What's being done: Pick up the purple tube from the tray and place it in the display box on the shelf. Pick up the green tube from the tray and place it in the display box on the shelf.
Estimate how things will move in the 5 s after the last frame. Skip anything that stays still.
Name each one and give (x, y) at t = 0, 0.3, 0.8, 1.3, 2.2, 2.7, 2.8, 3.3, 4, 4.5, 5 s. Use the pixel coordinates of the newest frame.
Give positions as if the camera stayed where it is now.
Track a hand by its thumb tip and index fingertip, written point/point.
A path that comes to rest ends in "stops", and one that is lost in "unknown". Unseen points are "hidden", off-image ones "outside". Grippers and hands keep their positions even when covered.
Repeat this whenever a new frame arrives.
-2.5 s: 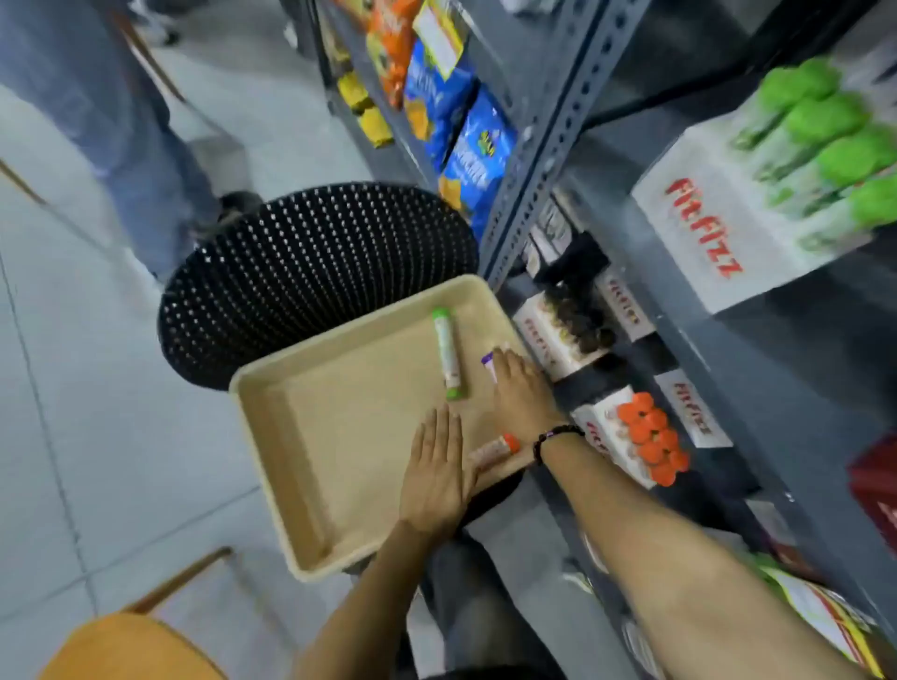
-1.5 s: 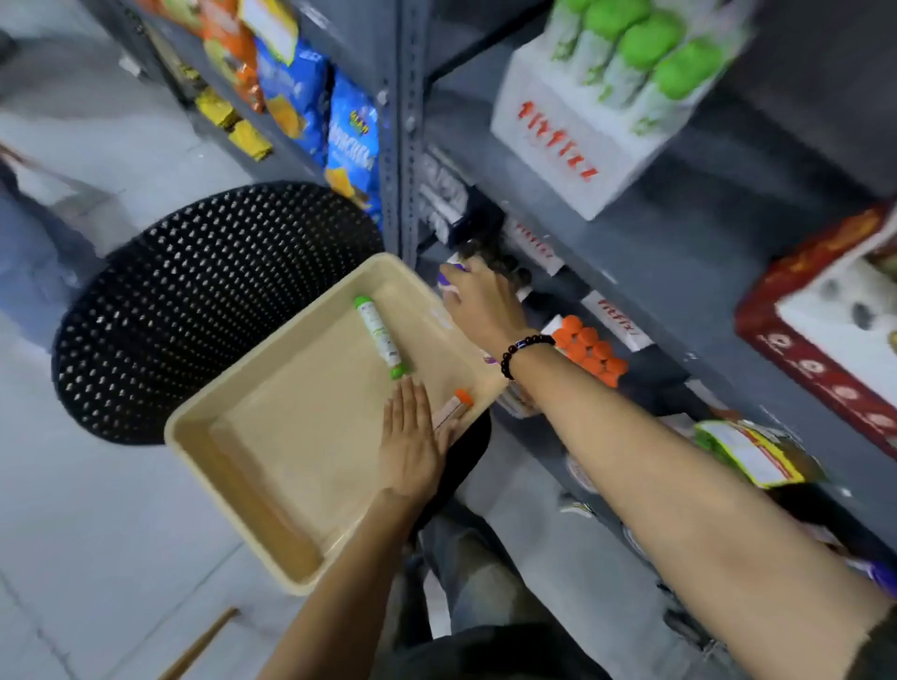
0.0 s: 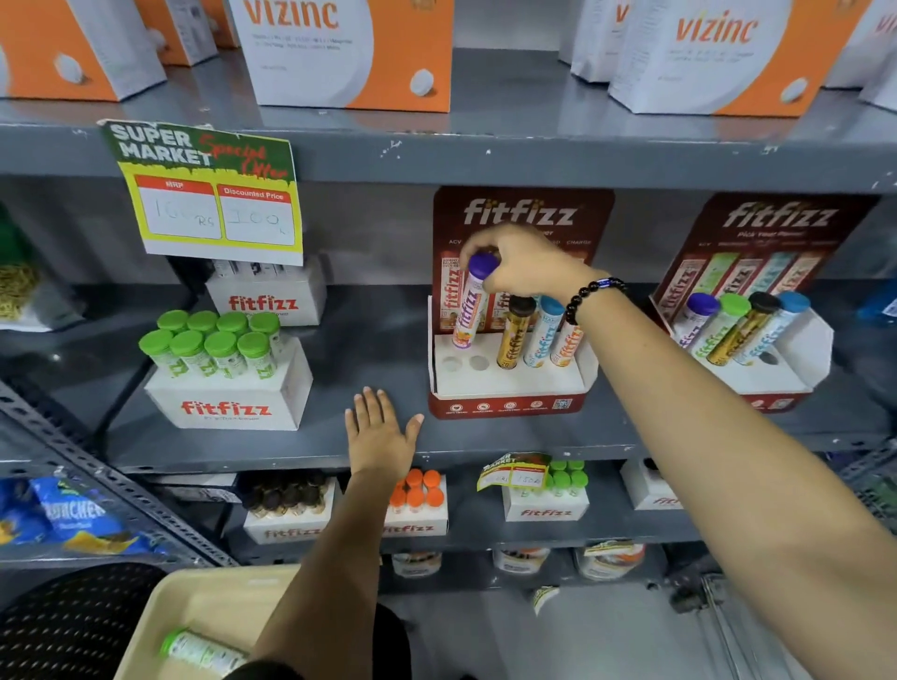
purple-capped tube: (471, 301) (462, 320) (454, 326) stops
green-capped tube: (206, 653) (206, 653) (206, 653) (206, 653) (206, 653) (206, 653) (206, 653) (215, 657) (196, 578) (353, 344) (494, 280)
left hand: (416, 413)/(378, 386) (417, 413)/(378, 386) (417, 413)/(378, 386) (417, 413)/(378, 386) (340, 520)/(304, 501) outside outside outside outside (369, 451)/(322, 448) (420, 408)/(385, 389)
right hand: (485, 289)/(459, 271) (487, 289)/(448, 287) (476, 298)/(436, 296) (471, 312)/(437, 310) (326, 383)/(278, 363) (182, 631)/(195, 634) (171, 654)/(194, 650) (170, 661)/(186, 628) (168, 578)/(140, 556) (331, 327)/(317, 277) (473, 256)/(476, 212)

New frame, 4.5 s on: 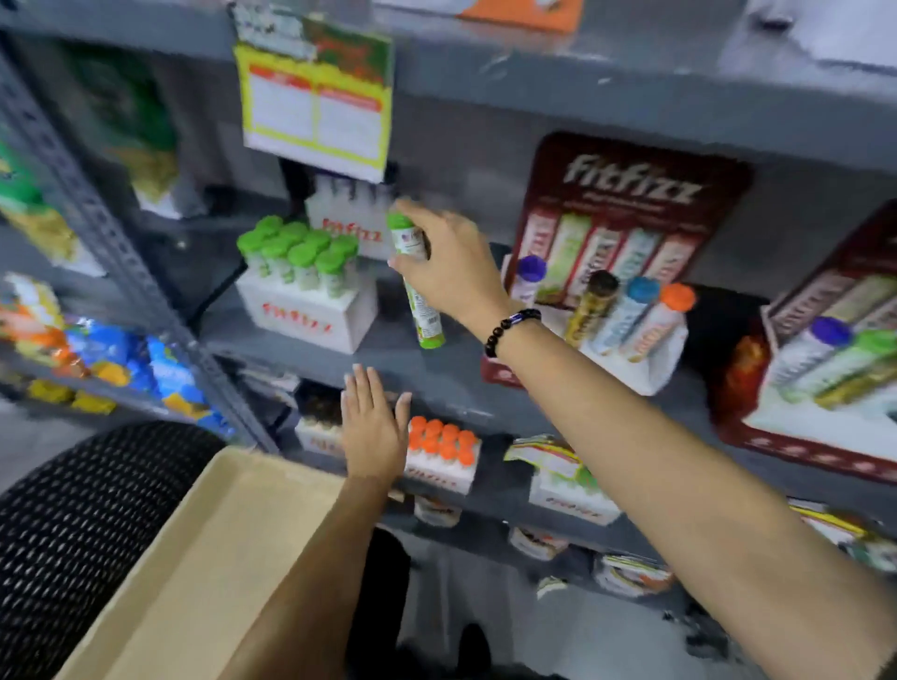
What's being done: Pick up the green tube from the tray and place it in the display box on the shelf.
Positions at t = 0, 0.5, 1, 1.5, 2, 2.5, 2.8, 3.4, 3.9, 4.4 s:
green-capped tube: (416, 280) (575, 247) (571, 287) (571, 286) (567, 291) (558, 295) (559, 295) (554, 301) stops
left hand: (409, 390)/(370, 375) (470, 365)/(442, 338) (473, 368)/(444, 338) (474, 369)/(444, 338) (474, 369)/(444, 337) (473, 369)/(444, 338) (474, 369)/(444, 337) (473, 369)/(444, 338) (467, 373)/(437, 342) (310, 564)/(283, 570)
right hand: (399, 258)/(397, 206) (560, 216)/(578, 168) (561, 251)/(588, 228) (593, 262)/(596, 258) (559, 244)/(574, 247) (556, 245)/(574, 233) (546, 252)/(583, 246) (540, 274)/(570, 260) (518, 225)/(548, 211) (312, 426)/(309, 415)

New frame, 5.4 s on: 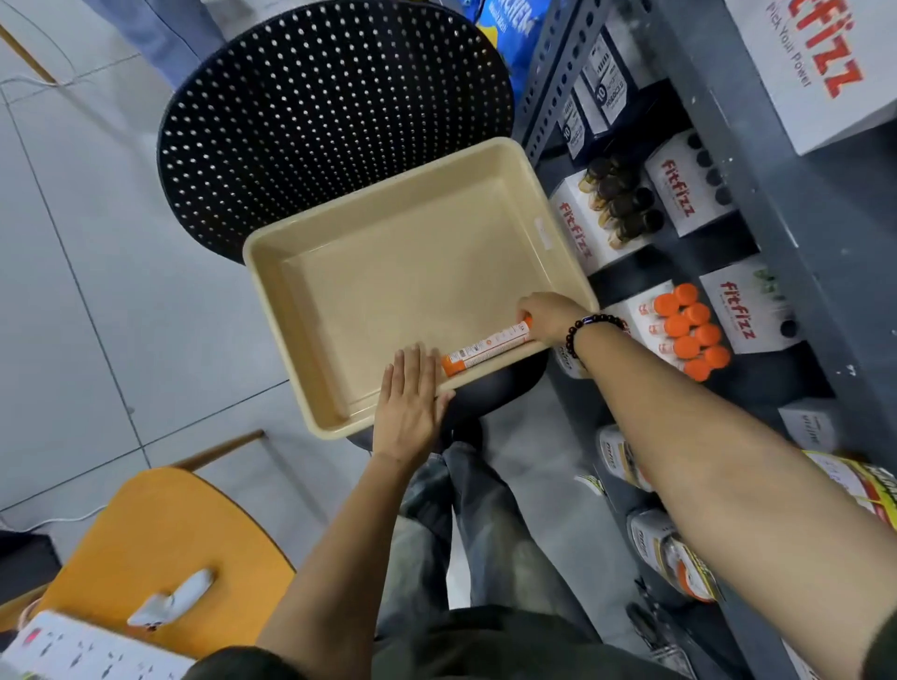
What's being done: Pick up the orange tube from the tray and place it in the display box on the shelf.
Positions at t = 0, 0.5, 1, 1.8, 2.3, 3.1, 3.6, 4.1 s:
orange-capped tube: (489, 346) (486, 349) (699, 363) outside outside outside outside outside
left hand: (447, 391)/(424, 354) (447, 391)/(423, 353) (557, 430)/(513, 355) outside outside stops
right hand: (536, 326)/(521, 321) (531, 329)/(525, 331) (746, 359)/(727, 317) unknown

